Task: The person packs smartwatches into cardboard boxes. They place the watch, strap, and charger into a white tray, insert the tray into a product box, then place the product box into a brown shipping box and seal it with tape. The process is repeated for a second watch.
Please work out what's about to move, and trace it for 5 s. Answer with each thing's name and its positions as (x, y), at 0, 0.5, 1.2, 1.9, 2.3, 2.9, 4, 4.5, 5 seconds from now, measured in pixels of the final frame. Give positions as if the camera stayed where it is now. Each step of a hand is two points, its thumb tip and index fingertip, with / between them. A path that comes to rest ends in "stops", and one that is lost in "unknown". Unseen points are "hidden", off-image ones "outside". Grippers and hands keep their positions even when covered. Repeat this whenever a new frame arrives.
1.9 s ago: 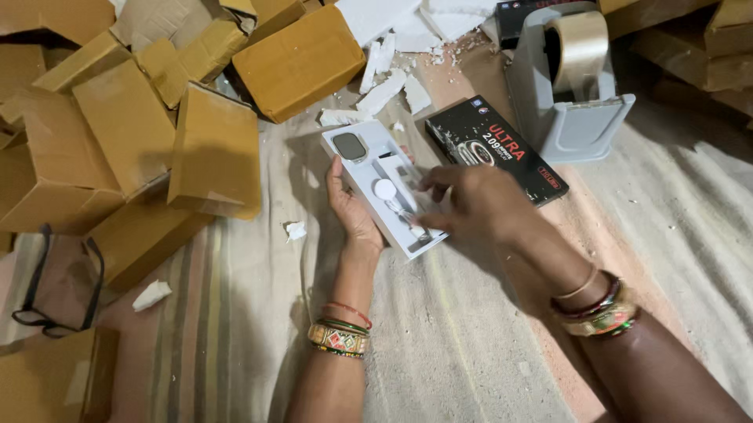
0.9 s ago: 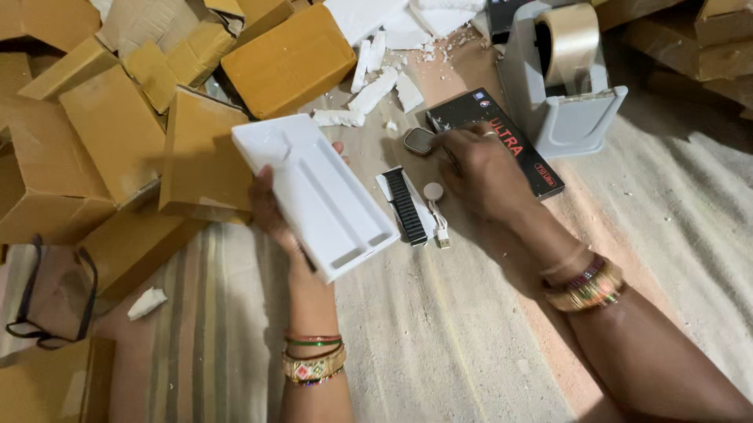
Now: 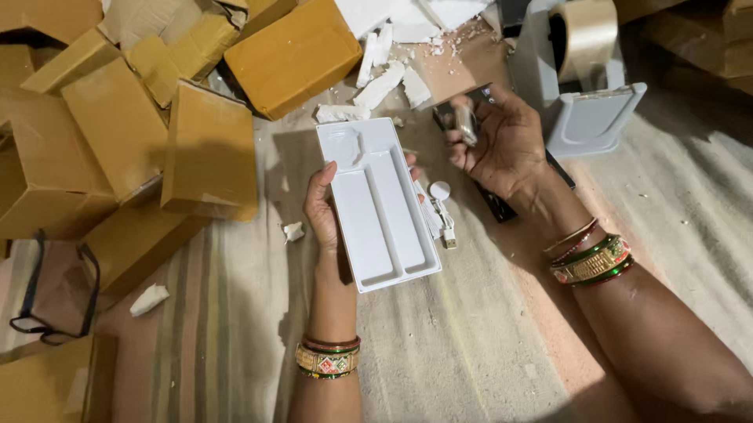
white watch box tray: (378, 204) (380, 207) (396, 215) (426, 237) (422, 235) (344, 200) (380, 193) (371, 195) (340, 192)
smartwatch body: (465, 121) (497, 121) (474, 136) (429, 165) (423, 164) (303, 152) (338, 152) (328, 154) (286, 159)
black ribbed watch strap: hidden hidden hidden hidden hidden (412, 202) (376, 205) (373, 220) (343, 214)
left hand: (330, 166)/(386, 138) (336, 167)/(395, 147) (355, 166)/(420, 157) (399, 169)/(443, 168) (395, 162)/(447, 172) (282, 165)/(341, 139) (320, 166)/(380, 149) (307, 164)/(362, 135) (269, 172)/(306, 138)
right hand: (498, 82)/(459, 103) (563, 67)/(462, 67) (478, 111)/(462, 103) (433, 160)/(419, 135) (430, 161)/(429, 138) (420, 234)/(432, 213) (396, 229)/(397, 211) (396, 225)/(390, 205) (438, 233)/(423, 219)

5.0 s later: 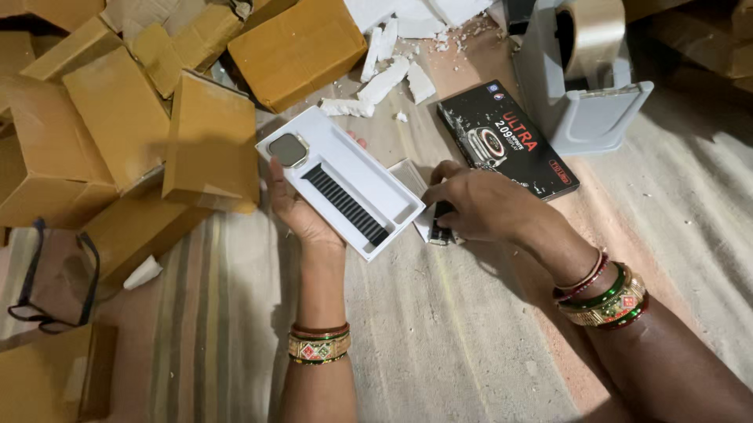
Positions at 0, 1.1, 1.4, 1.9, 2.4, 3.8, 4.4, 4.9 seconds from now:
white watch box tray: (341, 183) (355, 183) (338, 181) (381, 190) (311, 183) (377, 190) stops
black ULTRA smartwatch box lid: (507, 141) (507, 141) (507, 141) (507, 141) (507, 141) (507, 141) (507, 141) (489, 141)
smartwatch body: (287, 149) (306, 147) (283, 153) (338, 146) (252, 162) (330, 151) (327, 153) (319, 153)
black ribbed watch strap: (345, 206) (357, 208) (342, 207) (382, 219) (316, 204) (374, 213) (379, 217) (374, 211)
black ribbed watch strap: (441, 221) (361, 200) (347, 203) (386, 211) (322, 199) (379, 207) (384, 212) (379, 205)
white charging cable: (457, 216) (457, 216) (451, 194) (404, 165) (347, 175) (407, 195) (424, 205) (437, 213)
white paper leaflet: (412, 188) (412, 188) (412, 188) (412, 188) (412, 188) (433, 155) (382, 173) (391, 178)
left hand: (270, 163)/(308, 128) (289, 158)/(344, 125) (263, 164)/(309, 125) (316, 150)/(357, 131) (233, 173)/(271, 126) (315, 159)/(360, 136) (308, 164)/(357, 127) (300, 164)/(345, 128)
right hand: (440, 226)/(426, 211) (434, 164)/(437, 165) (458, 207)/(459, 192) (414, 186)/(413, 163) (433, 189)/(441, 172) (445, 159)/(447, 144) (395, 197)/(406, 171) (471, 187)/(502, 117)

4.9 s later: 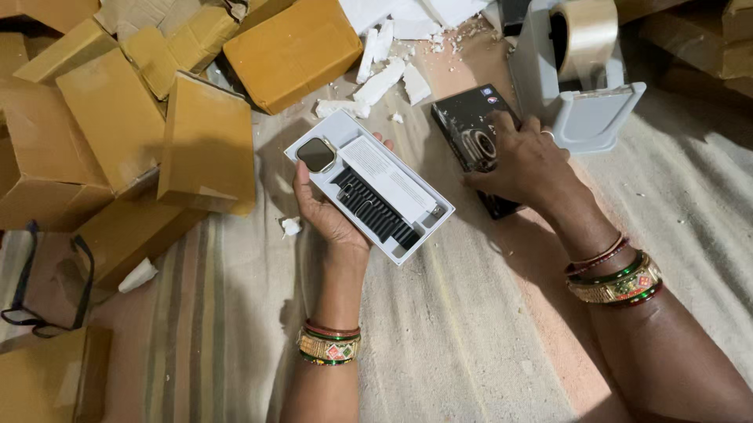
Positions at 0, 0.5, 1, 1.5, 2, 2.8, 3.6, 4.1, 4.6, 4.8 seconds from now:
black ULTRA smartwatch box lid: (485, 141) (422, 142) (379, 185) (383, 183) (414, 191) (432, 156) (559, 70) (529, 79) (522, 76) (533, 56)
flat brown shipping box: (208, 143) (208, 143) (208, 143) (208, 143) (208, 143) (209, 144) (365, 270) (366, 272) (349, 262) (313, 238)
left hand: (297, 164)/(341, 128) (305, 161)/(344, 136) (313, 160)/(351, 135) (356, 155)/(379, 152) (400, 169)/(392, 158) (205, 168)/(176, 177) (307, 240)/(274, 207) (433, 281)/(424, 227) (445, 215)/(414, 224) (362, 134)/(348, 149)
right hand: (467, 187)/(497, 117) (431, 182)/(436, 129) (391, 234)/(391, 163) (381, 244)/(374, 170) (510, 103)/(514, 90) (440, 149)/(436, 140) (592, 43)/(575, 41) (555, 61)/(540, 59) (560, 57)/(544, 50) (574, 58)/(548, 55)

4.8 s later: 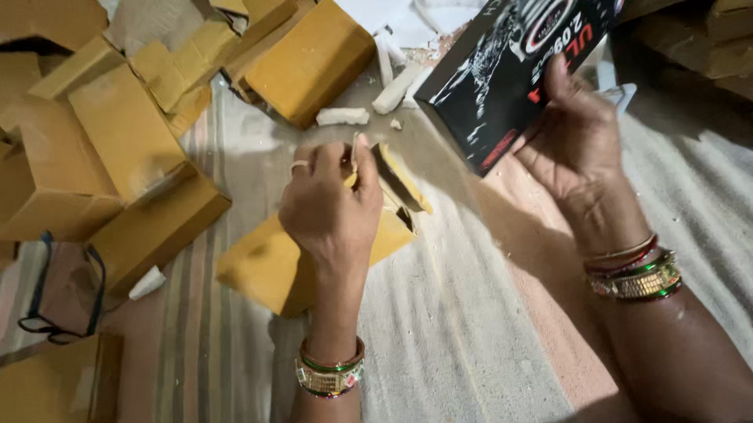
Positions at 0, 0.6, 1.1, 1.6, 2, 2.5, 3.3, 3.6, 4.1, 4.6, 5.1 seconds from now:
black ULTRA smartwatch box lid: (518, 65) (426, 110) (437, 106) (430, 112) (392, 131) (357, 174) (376, 180) (383, 179) hidden hidden hidden
flat brown shipping box: (312, 241) (309, 240) (311, 236) (310, 236) (321, 232) (359, 204) (361, 200) (363, 200) (369, 199) (364, 203) (359, 196)
left hand: (358, 141)/(345, 156) (333, 156)/(324, 151) (306, 142)/(298, 172) (299, 139)/(297, 172) (283, 138)/(284, 178) (273, 151)/(274, 152) (330, 150)/(326, 148) (345, 150)/(314, 141) (345, 160)/(308, 111) (336, 177)/(340, 156) (356, 171)/(325, 156)
right hand: (558, 66)/(534, 64) (453, 135)/(421, 130) (447, 132)/(432, 117) (429, 146)/(416, 133) (389, 192)/(401, 133) (406, 184)/(396, 125) (419, 176)/(401, 137) (421, 182)/(404, 144) (404, 191)/(386, 152) (399, 186)/(380, 147) (380, 211)/(370, 143)

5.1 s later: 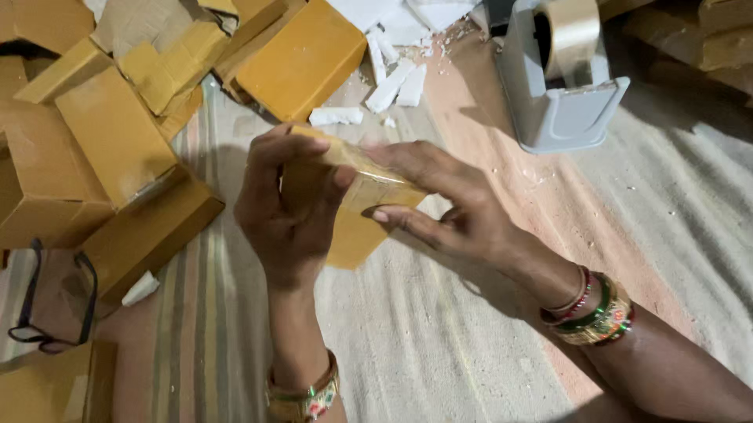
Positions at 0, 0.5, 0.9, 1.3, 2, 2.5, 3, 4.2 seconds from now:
flat brown shipping box: (353, 194) (411, 187) (411, 189) (412, 194) (411, 191) (414, 190) (410, 188) (400, 200)
strip of clear tape: hidden hidden (590, 57) (598, 64) (588, 91) (578, 104) hidden (397, 157)
left hand: (349, 169)/(317, 153) (401, 183)/(366, 156) (414, 176)/(370, 151) (416, 176)/(371, 149) (411, 171)/(366, 147) (412, 170)/(363, 138) (410, 168)/(364, 144) (388, 171)/(372, 166)
right hand: (375, 210)/(363, 139) (572, 52)/(599, 47) (600, 45)/(597, 51) (617, 65)/(621, 49) (617, 90)/(619, 104) (585, 108)/(586, 116) (607, 130)/(612, 127) (423, 154)/(479, 42)

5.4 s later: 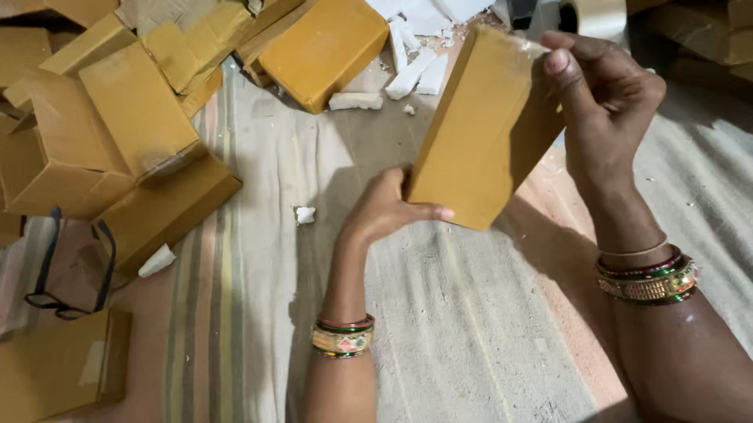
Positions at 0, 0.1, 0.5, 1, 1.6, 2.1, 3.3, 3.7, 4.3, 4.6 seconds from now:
flat brown shipping box: (485, 127) (479, 120) (406, 162) (411, 152) (434, 209) (435, 207) hidden hidden hidden hidden
strip of clear tape: (524, 47) (539, 43) (464, 141) (470, 125) hidden hidden hidden hidden hidden hidden
left hand: (458, 214)/(441, 179) (434, 192)/(410, 166) (361, 156)/(351, 150) (368, 156)/(329, 126) (342, 148)/(358, 146) (339, 150)/(353, 149) (319, 153)/(333, 148) (332, 150)/(344, 147) stops
right hand: (559, 57)/(553, 47) (567, 55)/(560, 46) (469, 143)/(462, 125) (472, 148)/(492, 98) (488, 164)/(468, 161) (482, 160)/(493, 133) unknown

